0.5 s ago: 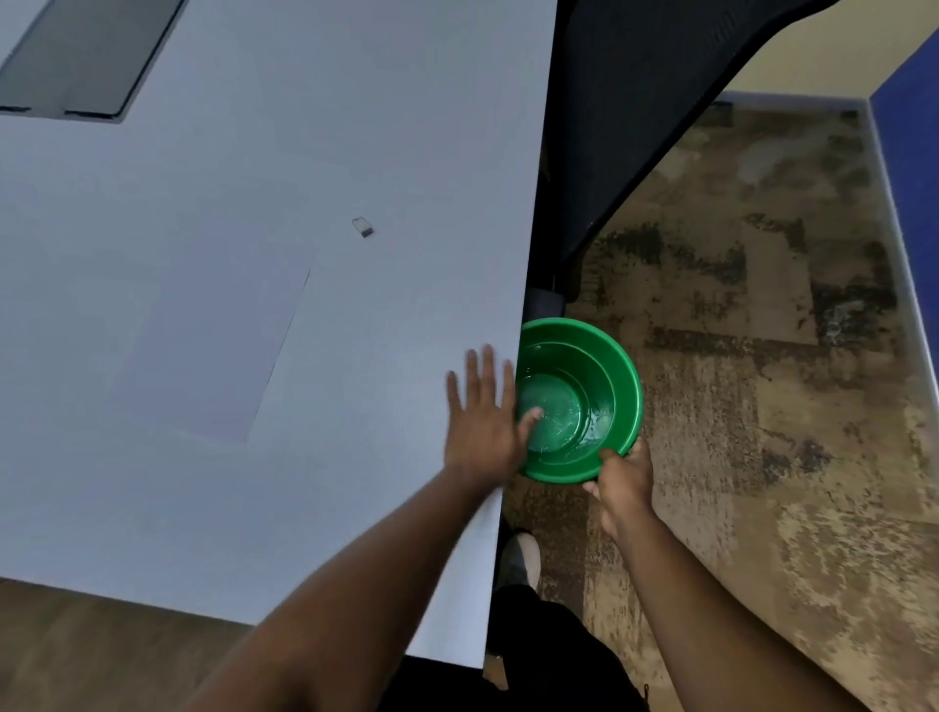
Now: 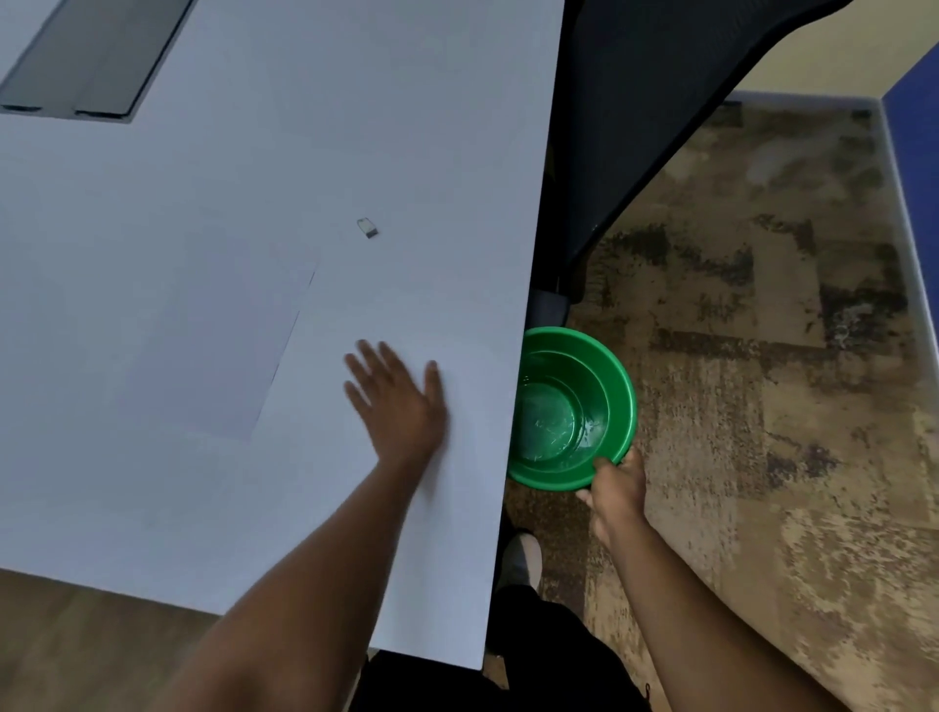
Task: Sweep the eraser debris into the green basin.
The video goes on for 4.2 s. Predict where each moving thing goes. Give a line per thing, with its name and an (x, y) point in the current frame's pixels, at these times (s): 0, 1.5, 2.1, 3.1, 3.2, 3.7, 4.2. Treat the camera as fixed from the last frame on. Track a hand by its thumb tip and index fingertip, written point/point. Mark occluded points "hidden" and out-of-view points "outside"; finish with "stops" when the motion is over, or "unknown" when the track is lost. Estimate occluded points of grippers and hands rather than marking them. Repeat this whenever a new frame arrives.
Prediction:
green plastic basin: (563, 408) (575, 411) (592, 423) (656, 635) (647, 639) (587, 585) (540, 552)
left hand: (429, 368)/(379, 354) (506, 395)/(467, 354) (611, 481)/(597, 423) (567, 655)/(567, 635) (563, 661)/(562, 642) (542, 618)/(531, 604) (498, 577)/(500, 565)
right hand: (598, 462)/(603, 438) (618, 464)/(624, 439) (631, 485)/(637, 456) outside/(724, 696) outside/(720, 699) (632, 623)/(639, 612) (575, 586)/(581, 575)

